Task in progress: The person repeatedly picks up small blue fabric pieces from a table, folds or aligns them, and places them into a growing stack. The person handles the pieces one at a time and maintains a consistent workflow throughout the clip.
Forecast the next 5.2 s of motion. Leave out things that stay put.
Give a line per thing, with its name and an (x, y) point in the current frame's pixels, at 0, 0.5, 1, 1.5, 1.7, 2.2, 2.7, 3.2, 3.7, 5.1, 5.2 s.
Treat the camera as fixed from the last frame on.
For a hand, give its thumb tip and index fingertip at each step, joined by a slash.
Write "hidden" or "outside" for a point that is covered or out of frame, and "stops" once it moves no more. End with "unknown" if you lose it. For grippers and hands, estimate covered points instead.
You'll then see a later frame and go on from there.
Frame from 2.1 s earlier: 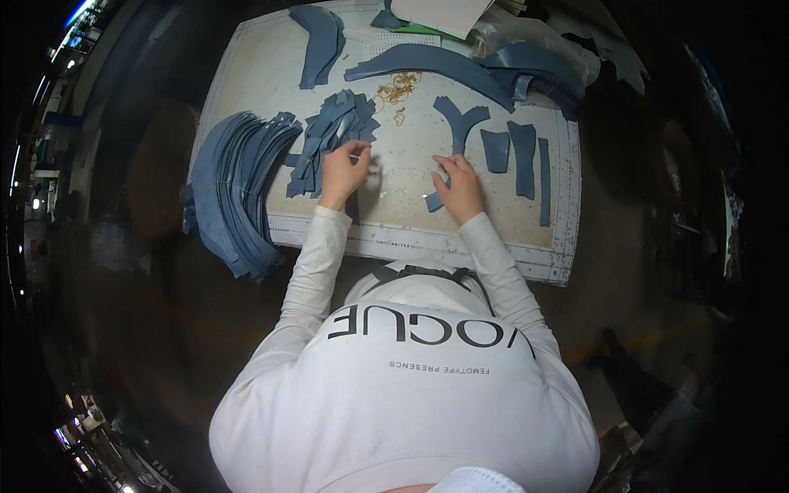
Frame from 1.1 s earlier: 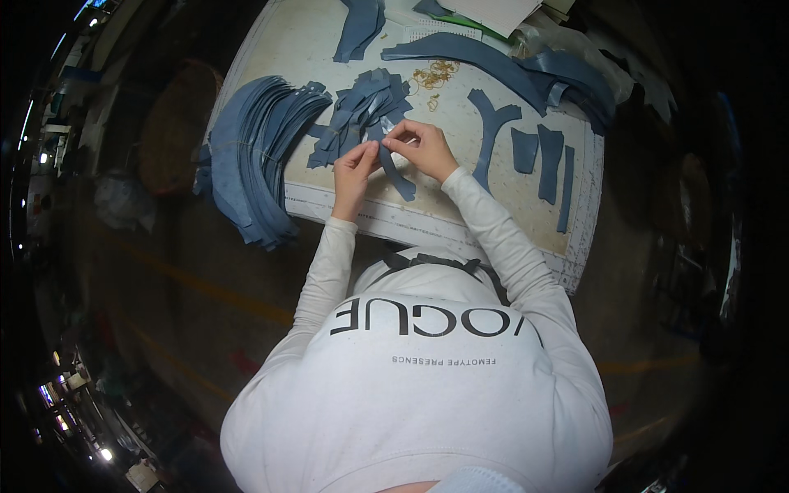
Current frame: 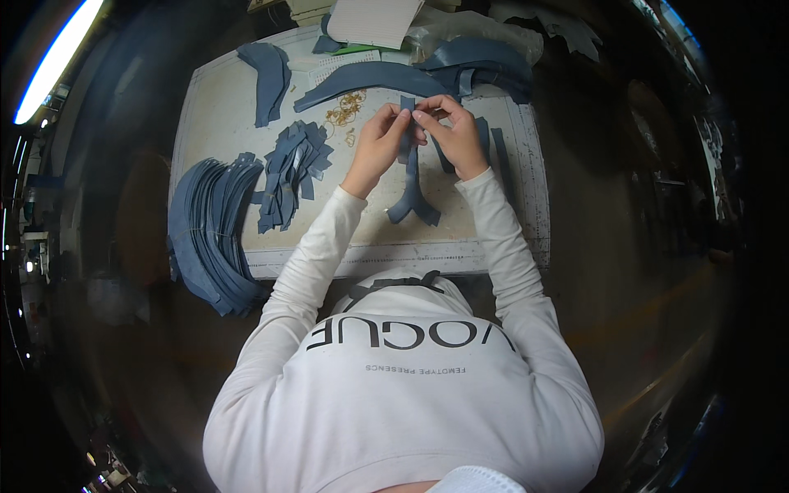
narrow blue fabric strip: (408, 129) (529, 146) (506, 135) (481, 175) stops
bundle of assorted blue fabric pieces: hidden hidden hidden (282, 186) (286, 182) (283, 189) (323, 209) (342, 209) (341, 224) (307, 198) (284, 194)
left hand: (409, 112)/(418, 119) (506, 180)/(513, 190) (487, 206)/(491, 209) (261, 158)/(259, 157) (279, 179)/(264, 177) (286, 184)/(290, 192) (301, 207)/(316, 192) (308, 198)/(335, 195) (335, 200)/(342, 191) (288, 175)/(302, 181) (268, 177)/(288, 180)
right hand: (416, 115)/(418, 107) (511, 116)/(509, 117) (494, 139)/(504, 124) (506, 189)/(521, 167) (507, 186)/(518, 167) (381, 181)/(368, 154) (337, 197)/(331, 190) (353, 194)/(346, 199) (353, 214)/(346, 212) (358, 196)/(364, 190) (368, 197)/(375, 192)

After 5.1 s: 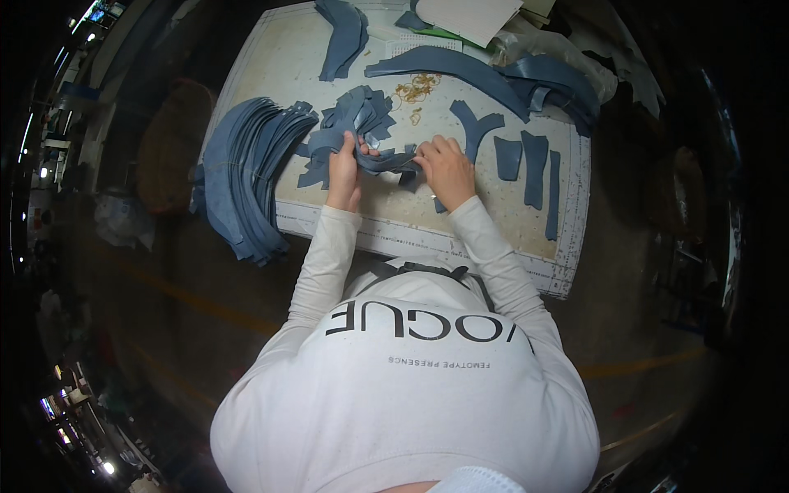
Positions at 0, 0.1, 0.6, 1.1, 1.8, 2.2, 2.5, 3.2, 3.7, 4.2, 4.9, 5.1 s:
bundle of assorted blue fabric pieces: (367, 158) (347, 147) (346, 158) (370, 167) stops
narrow blue fabric strip: hidden hidden (406, 141) (408, 125) (528, 136) (455, 162) (406, 185) (410, 167) (410, 167) (410, 167) (409, 165) (418, 155)
curved blue fabric piece: hidden hidden hidden hidden hidden hidden hidden (394, 185) (423, 201) (423, 219) stops
curved blue fabric piece: hidden hidden hidden hidden hidden hidden hidden (393, 185) (421, 199) stops
left hand: (345, 131)/(358, 140) (326, 127)/(344, 135) (354, 128)/(362, 143) (374, 136)/(376, 134) (404, 105)/(399, 116) (411, 104)/(405, 99) (368, 140)/(360, 140) (370, 183)/(374, 185) (368, 211)/(361, 204) (371, 223)/(363, 221) (360, 143)/(352, 143) (360, 146)/(359, 146)
right hand: (412, 171)/(419, 167) (421, 175)/(429, 172) (433, 134)/(435, 127) (403, 144)/(413, 135) (506, 107)/(509, 105) (471, 158)/(459, 135) (415, 158)/(405, 143) (411, 183)/(408, 177) (474, 211)/(478, 200) (474, 226)/(483, 222) (409, 144)/(418, 136) (421, 129)/(428, 125)

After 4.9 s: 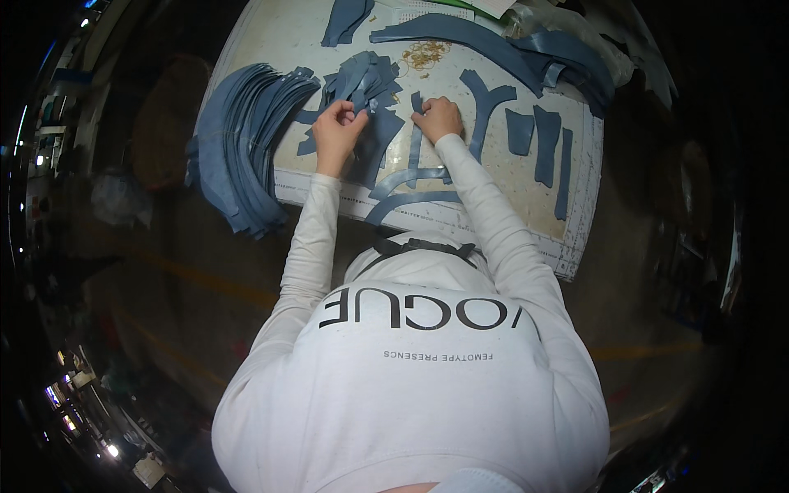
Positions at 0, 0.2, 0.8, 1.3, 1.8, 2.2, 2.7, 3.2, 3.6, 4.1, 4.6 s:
narrow blue fabric strip: (415, 138) (426, 127) (445, 178) (441, 168) (473, 161) (595, 144) (576, 175) stops
narrow blue fabric strip: hidden hidden (424, 173) (432, 174) (455, 166) hidden hidden hidden hidden hidden hidden
curved blue fabric piece: (422, 197) (422, 197) (422, 197) (422, 197) (422, 197) (422, 197) (422, 197) (422, 197) (422, 197) (427, 204) (431, 140)
left hand: (364, 113)/(356, 114) (364, 116)/(363, 116) (421, 140)/(411, 133) (431, 137)/(433, 130) (467, 121)/(465, 133) (554, 165)/(556, 179) (554, 230)/(553, 238) (386, 120)/(387, 120) (365, 188)/(358, 188) (423, 198)/(423, 182) (412, 107)/(418, 98)
right hand: (416, 116)/(425, 109) (428, 101)/(436, 97) (445, 159)/(446, 153) (441, 147)/(444, 132) (473, 137)/(476, 135) (585, 118)/(586, 121) (563, 142)/(570, 134) (551, 181)/(573, 159) (543, 180)/(553, 163) (443, 210)/(444, 199) (447, 151)/(447, 143)

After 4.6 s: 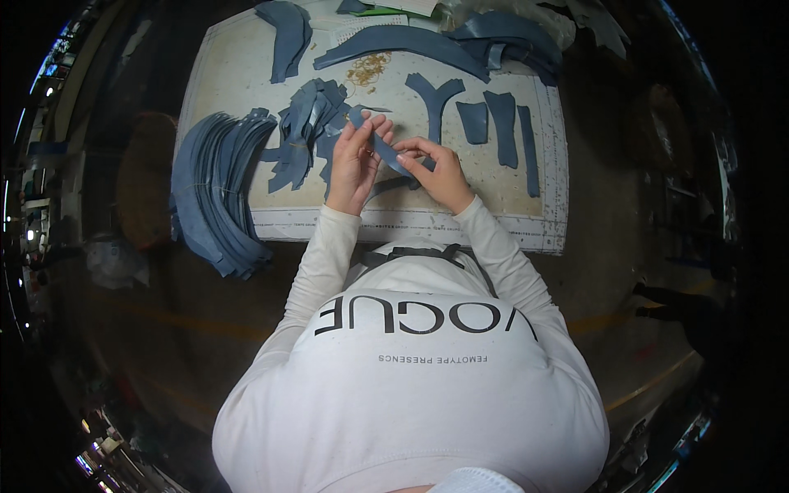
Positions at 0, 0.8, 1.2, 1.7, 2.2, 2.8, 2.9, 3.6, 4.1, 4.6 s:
curved blue fabric piece: (386, 152) (377, 188) (372, 188) (397, 118) (436, 129) stops
curved blue fabric piece: (392, 184) (392, 184) (373, 190) (398, 118) (435, 130) hidden hidden hidden hidden hidden
left hand: (360, 124)/(366, 114) (351, 184)/(343, 179) (326, 180)/(328, 183) (408, 135)/(415, 130) (431, 160)/(430, 156) (418, 147)/(417, 140) (419, 138)/(422, 131) (357, 122)/(360, 112) (349, 170)/(338, 155) (345, 172)/(329, 155)
right hand: (402, 159)/(401, 150) (397, 179)/(394, 173) (373, 196)/(371, 189) (401, 107)/(404, 98) (436, 95)/(441, 92) (446, 99)/(450, 103) (447, 106)/(452, 108) (420, 123)/(440, 89) (442, 184)/(443, 151) (400, 175)/(395, 151)

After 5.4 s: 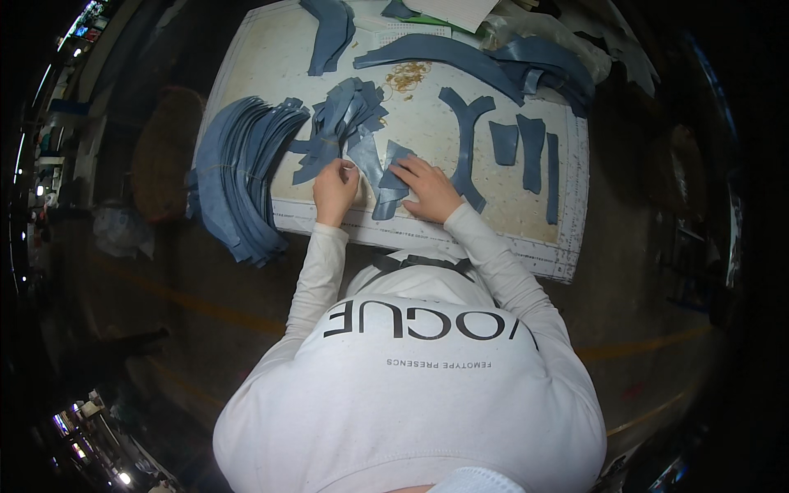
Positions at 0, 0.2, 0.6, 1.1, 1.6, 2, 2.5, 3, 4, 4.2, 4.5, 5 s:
short blue fabric panel: (399, 173) (398, 167) (425, 164) (486, 154) (467, 174) (435, 171) (511, 139) (501, 136) (504, 143) stops
short blue fabric panel: hidden hidden (420, 168) (433, 193) (423, 168) (431, 172) (510, 140) hidden hidden hidden hidden hidden
long tapered blue fabric panel: (390, 195) (390, 195) (390, 195) (390, 195) (390, 195) (390, 195) (390, 195) (395, 166) (385, 156) (388, 166) (442, 153) (532, 148)
long tapered blue fabric panel: (366, 160) (366, 160) (366, 160) (366, 160) (366, 160) (366, 160) (366, 160) (366, 160) (349, 189) (373, 168) (447, 152) (536, 148)
left hand: (356, 169)/(351, 169) (361, 164)/(363, 165) (407, 163)/(416, 155) (434, 183)/(429, 169) (422, 175)/(423, 162) (432, 179)/(428, 162) (385, 178)/(379, 163) (393, 177)/(376, 159) (334, 174)/(350, 165) (359, 154)/(375, 147) (438, 146)/(442, 137) (529, 178)/(530, 179)
right hand: (409, 193)/(399, 170) (407, 193)/(403, 180) (416, 169)/(416, 159) (487, 152)/(489, 134) (474, 172)/(473, 154) (446, 171)/(452, 154) (512, 142)/(516, 137) (490, 148)/(509, 118) (381, 160)/(382, 147) (392, 166)/(392, 138) (443, 148)/(454, 132) (535, 125)/(540, 121)

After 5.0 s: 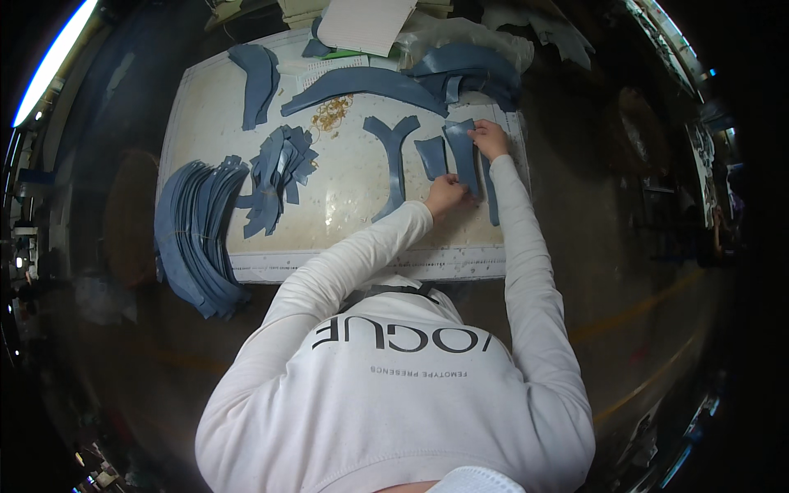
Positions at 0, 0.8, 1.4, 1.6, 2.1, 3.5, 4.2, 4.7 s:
bundle of assorted blue fabric pieces: (266, 191) (268, 168) (277, 218) (262, 220) (229, 217) (279, 198) stops
left hand: (468, 185)/(469, 186) (273, 179)/(257, 174) (276, 191)/(290, 188) (279, 201)/(298, 204) (219, 199)/(239, 194) (317, 215)/(306, 203) (317, 196)/(306, 185) (299, 204)/(309, 202)
right hand: (466, 131)/(471, 125) (460, 184)/(469, 155) (318, 220)/(308, 205) (308, 227)/(305, 220) (349, 171)/(352, 162) (335, 182)/(326, 171) (346, 181)/(346, 172) (327, 185)/(332, 188)

